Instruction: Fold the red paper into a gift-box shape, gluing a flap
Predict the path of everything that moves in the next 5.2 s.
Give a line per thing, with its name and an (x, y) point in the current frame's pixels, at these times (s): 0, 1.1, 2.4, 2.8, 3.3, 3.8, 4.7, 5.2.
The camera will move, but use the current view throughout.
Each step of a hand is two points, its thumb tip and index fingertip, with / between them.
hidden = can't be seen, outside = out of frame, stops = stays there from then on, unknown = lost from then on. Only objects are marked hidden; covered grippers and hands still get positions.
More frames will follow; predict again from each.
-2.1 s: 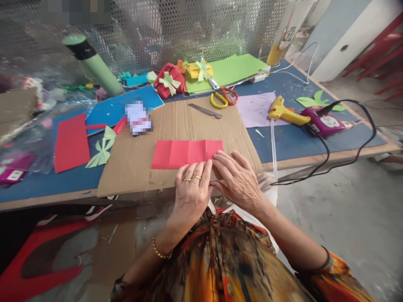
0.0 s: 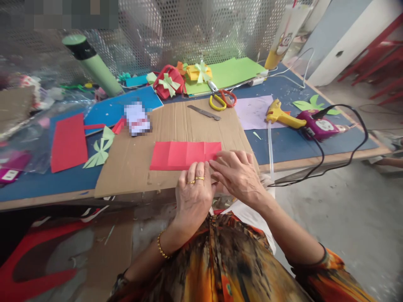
left hand: (214, 179)/(207, 162) (210, 176)/(207, 163) (216, 175)/(212, 164) (216, 176)/(210, 161) (212, 178)/(211, 161) (213, 178)/(210, 161) (198, 170)/(189, 178) (188, 171)/(185, 179)
right hand: (213, 173)/(208, 163) (212, 174)/(210, 163) (215, 168)/(214, 164) (214, 156)/(220, 158) (227, 145)/(228, 149) (222, 147)/(224, 151) (205, 189)/(204, 177) (206, 190)/(205, 180)

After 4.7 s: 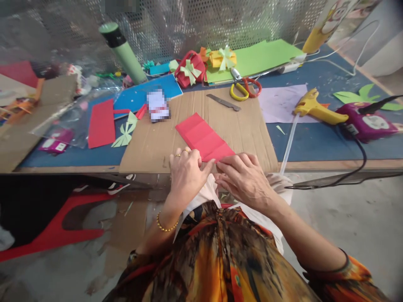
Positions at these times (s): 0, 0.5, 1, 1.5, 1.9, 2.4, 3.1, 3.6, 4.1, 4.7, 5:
creased red paper strip: (203, 140) (204, 140) (205, 140) (204, 141) (204, 140) (204, 140) (204, 141) (213, 150) (217, 154) (229, 149) (233, 153)
left hand: (210, 160)/(200, 166) (200, 159)/(197, 166) (187, 159)/(189, 164) (200, 156)/(193, 164) (199, 157)/(201, 157) (210, 170)/(213, 161) (213, 173)/(212, 162) (201, 163)/(203, 147) (190, 165)/(188, 167) (205, 175)/(206, 173) (208, 178)/(215, 178)
right hand: (216, 178)/(215, 167) (217, 179)/(216, 169) (218, 177)/(217, 168) (218, 178)/(217, 169) (219, 177)/(217, 169) (219, 176)/(216, 169) (218, 179)/(212, 166) (235, 177)/(226, 175) (236, 156)/(231, 148) (226, 174)/(219, 163) (232, 173)/(226, 169)

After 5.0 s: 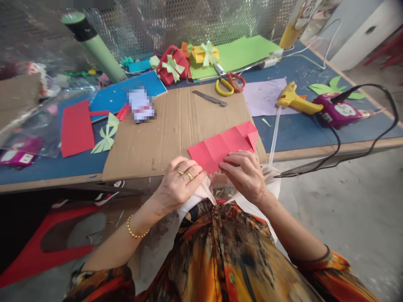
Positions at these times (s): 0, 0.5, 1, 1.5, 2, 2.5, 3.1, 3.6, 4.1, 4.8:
creased red paper strip: (224, 148) (215, 142) (217, 140) (216, 138) stops
left hand: (201, 176)/(208, 175) (210, 170)/(210, 172) (207, 158)/(207, 163) (205, 156)/(205, 160) (202, 156)/(203, 160) (201, 156)/(202, 159) (201, 157)/(201, 160) (200, 156)/(202, 159) (199, 157)/(202, 156) (205, 155)/(202, 160)
right hand: (225, 168)/(218, 165) (221, 168)/(215, 166) (219, 164)/(218, 165) (219, 159)/(218, 161) (218, 157)/(220, 161) (218, 157)/(220, 161) (217, 165)/(214, 162) stops

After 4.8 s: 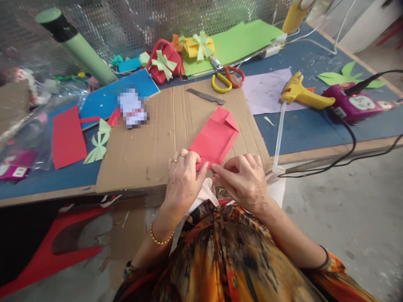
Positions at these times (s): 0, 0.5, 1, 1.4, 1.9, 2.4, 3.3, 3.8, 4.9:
creased red paper strip: (213, 141) (212, 140) (213, 141) (212, 141) (213, 139) (210, 143) (194, 142) stops
left hand: (202, 161)/(200, 167) (207, 163)/(201, 167) (207, 164)/(201, 170) (208, 164)/(202, 171) (207, 164)/(202, 173) (211, 169)/(202, 166) (192, 179)/(181, 160) (182, 180)/(168, 163) (193, 179)/(187, 162)
right hand: (217, 171)/(212, 167) (218, 171)/(212, 167) (224, 174)/(214, 171) (219, 175)/(212, 169) (219, 174)/(213, 168) (212, 177)/(210, 166) (193, 175)/(191, 169) (194, 174)/(192, 169) (195, 173)/(193, 174)

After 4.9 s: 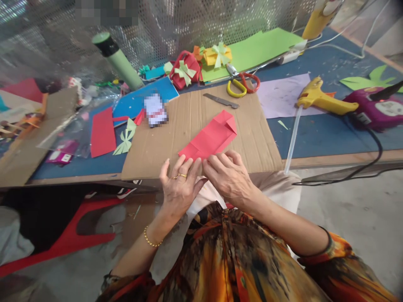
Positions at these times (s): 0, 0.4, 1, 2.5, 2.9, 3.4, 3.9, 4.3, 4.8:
left hand: (205, 176)/(200, 159) (205, 175)/(201, 159) (197, 161)/(195, 162) (190, 164)/(182, 165) (175, 159)/(173, 160) (210, 178)/(203, 159) stops
right hand: (207, 169)/(205, 170) (209, 175)/(207, 163) (210, 175)/(210, 169) (212, 172)/(210, 168) (213, 172)/(210, 167) (212, 175)/(214, 170) (212, 171)/(211, 167) stops

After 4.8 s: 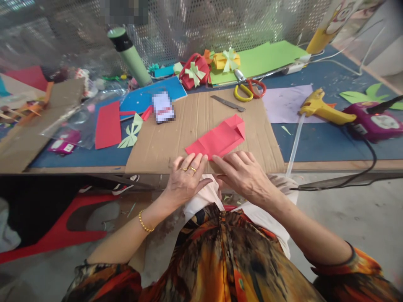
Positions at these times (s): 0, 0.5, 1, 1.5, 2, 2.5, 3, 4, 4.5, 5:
creased red paper strip: (217, 140) (215, 140) (216, 140) (216, 140) (210, 145) stops
left hand: (213, 178)/(208, 158) (218, 175)/(210, 157) (216, 173)/(212, 160) (218, 173)/(212, 157) (202, 173)/(197, 159) (198, 171)/(192, 153) (199, 172)/(193, 153) (216, 179)/(211, 159) (214, 176)/(210, 158) (210, 174)/(212, 157)
right hand: (217, 172)/(215, 163) (216, 168)/(213, 164) (215, 168)/(214, 165) (219, 173)/(217, 163) (208, 183)/(208, 168) (222, 177)/(224, 154) (226, 171)/(224, 150) (211, 183)/(210, 158) (213, 180)/(211, 157) (215, 176)/(215, 160)

